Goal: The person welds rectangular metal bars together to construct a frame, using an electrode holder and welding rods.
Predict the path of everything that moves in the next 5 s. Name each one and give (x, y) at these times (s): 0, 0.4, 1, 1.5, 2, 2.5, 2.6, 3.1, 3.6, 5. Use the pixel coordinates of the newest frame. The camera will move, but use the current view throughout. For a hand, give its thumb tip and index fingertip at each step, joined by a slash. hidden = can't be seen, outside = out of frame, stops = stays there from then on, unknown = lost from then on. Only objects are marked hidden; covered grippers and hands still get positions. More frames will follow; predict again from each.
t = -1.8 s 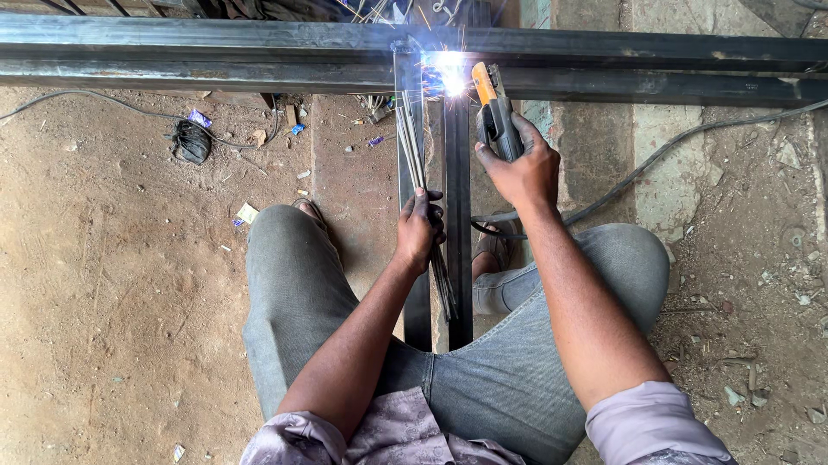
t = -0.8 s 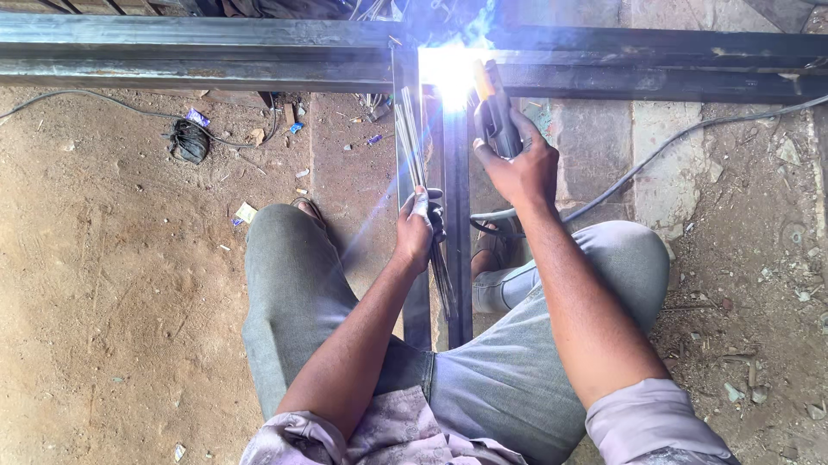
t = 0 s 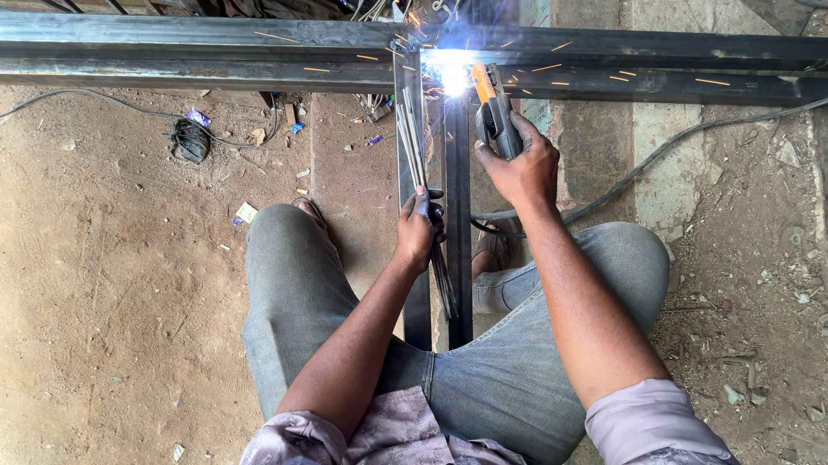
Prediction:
orange and black electrode holder: (497, 112) (502, 103) (498, 110) (500, 112) (512, 99) (499, 111) stops
right hand: (479, 149)/(512, 116) (480, 146)/(516, 115) (480, 150)/(515, 115) (481, 151)/(517, 116) (481, 148)/(528, 116) (479, 159)/(521, 129) (478, 159)/(521, 129) (478, 153)/(519, 120) (477, 159)/(524, 127) (479, 158)/(524, 128)

